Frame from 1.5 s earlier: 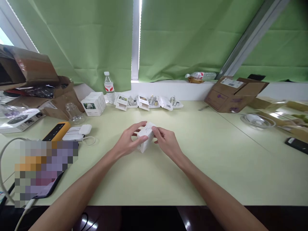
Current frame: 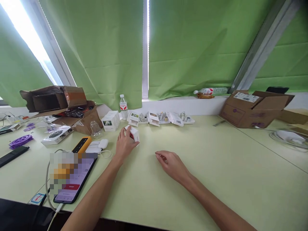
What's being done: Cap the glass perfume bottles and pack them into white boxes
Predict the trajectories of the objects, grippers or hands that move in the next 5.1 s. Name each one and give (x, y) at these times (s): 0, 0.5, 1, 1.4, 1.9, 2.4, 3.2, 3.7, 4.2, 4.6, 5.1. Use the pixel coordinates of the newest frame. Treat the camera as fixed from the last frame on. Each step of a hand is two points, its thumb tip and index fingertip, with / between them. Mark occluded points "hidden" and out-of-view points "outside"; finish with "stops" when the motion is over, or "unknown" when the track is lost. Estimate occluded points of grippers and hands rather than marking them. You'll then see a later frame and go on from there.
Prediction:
white perfume box with red picture: (133, 133) (115, 128) (109, 126) stops
white perfume box with green picture: (175, 119) (175, 119) (175, 119) (175, 119) (175, 119) (175, 119) (175, 119) (175, 119) (177, 122) (179, 128) (170, 138)
white tray with glass perfume bottle and cap: (188, 120) (188, 120) (188, 120) (188, 120) (188, 120) (188, 120) (186, 121) (188, 121) (190, 124) (194, 129) (186, 138)
left hand: (137, 143)/(131, 127) (121, 134)/(114, 123) (116, 129)/(108, 121) (124, 130)/(114, 118) (148, 150)/(143, 156) (144, 157)/(143, 161) (150, 149)/(143, 156) (150, 150)/(144, 157) (151, 151)/(143, 158) (152, 154)/(145, 161) (147, 149)/(140, 157)
right hand: (159, 155)/(158, 163) (159, 158)/(165, 167) (159, 161)/(164, 170) (158, 161)/(162, 170) (163, 152)/(160, 156) (183, 140)/(179, 136) (187, 130)/(185, 122) (186, 129)/(185, 128) (187, 134)/(188, 131) (192, 141)/(191, 142) (184, 153)/(183, 152)

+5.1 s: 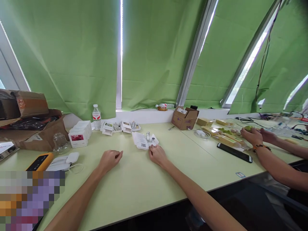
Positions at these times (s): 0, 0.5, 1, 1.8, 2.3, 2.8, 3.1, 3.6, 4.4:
white perfume box with green picture: (140, 141) (130, 143) (126, 143) (127, 143) (127, 145) (128, 147) (129, 148) stops
white tray with glass perfume bottle and cap: (152, 140) (142, 141) (138, 140) stops
left hand: (122, 153)/(115, 162) (119, 151)/(113, 160) (120, 149)/(114, 159) (128, 155)/(127, 143) (125, 149)/(123, 144) (125, 148)/(123, 147) (125, 150)/(126, 148) (125, 153)/(126, 149) (125, 150)/(125, 152)
right hand: (151, 152)/(150, 151) (142, 153)/(141, 152) (138, 154)/(137, 152) (137, 150)/(136, 152) (136, 149)/(136, 155) (135, 149)/(136, 157) (135, 148)/(138, 157) (133, 149)/(133, 152) (134, 148)/(132, 150)

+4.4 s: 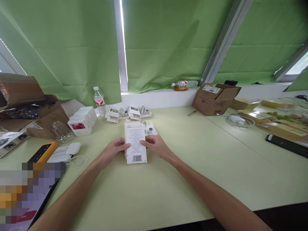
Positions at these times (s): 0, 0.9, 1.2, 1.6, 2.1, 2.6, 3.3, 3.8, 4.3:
left hand: (130, 144)/(130, 146) (130, 144)/(130, 145) (129, 141)/(132, 142) (130, 142)/(133, 142) (129, 141)/(135, 142) (130, 141)/(135, 140) (130, 141)/(132, 142) (127, 139)/(133, 137) (130, 142)/(136, 141)
right hand: (141, 142)/(139, 143) (142, 141)/(141, 146) (141, 144)/(138, 139) (141, 144)/(138, 140) (142, 142)/(138, 143) (142, 143)/(141, 144) (142, 143)/(138, 147) (141, 143)/(136, 142) (139, 146)/(139, 136)

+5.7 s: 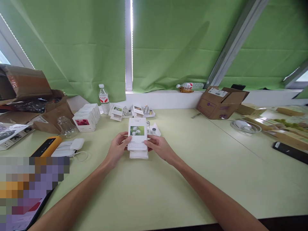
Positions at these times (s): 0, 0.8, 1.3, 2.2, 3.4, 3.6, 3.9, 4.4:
left hand: (132, 137)/(131, 135) (137, 142)/(131, 130) (138, 150)/(133, 129) (134, 139)/(133, 133) (133, 139)/(134, 133) (132, 138)/(133, 132) (130, 137)/(128, 129) (129, 135)/(128, 127)
right hand: (146, 141)/(141, 137) (149, 137)/(144, 136) (149, 137)/(144, 136) (149, 138)/(145, 136) (148, 138)/(145, 137) (149, 138)/(146, 133) (149, 142)/(147, 127) (148, 149)/(141, 133)

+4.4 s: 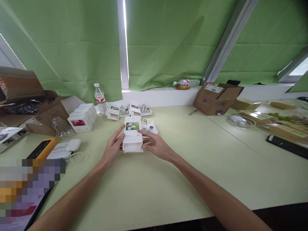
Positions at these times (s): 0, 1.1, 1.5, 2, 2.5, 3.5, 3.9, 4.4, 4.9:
left hand: (125, 134)/(125, 126) (128, 143)/(129, 127) (130, 145)/(129, 128) (132, 144)/(129, 128) (133, 145)/(130, 128) (134, 146)/(132, 130) (137, 149)/(133, 130) (135, 145)/(133, 130) (133, 142)/(133, 131)
right hand: (144, 147)/(138, 132) (144, 149)/(140, 129) (144, 151)/(140, 130) (143, 149)/(140, 131) (144, 145)/(140, 131) (144, 140)/(140, 131) (144, 139)/(141, 131) (142, 144)/(140, 131) (143, 143)/(140, 132)

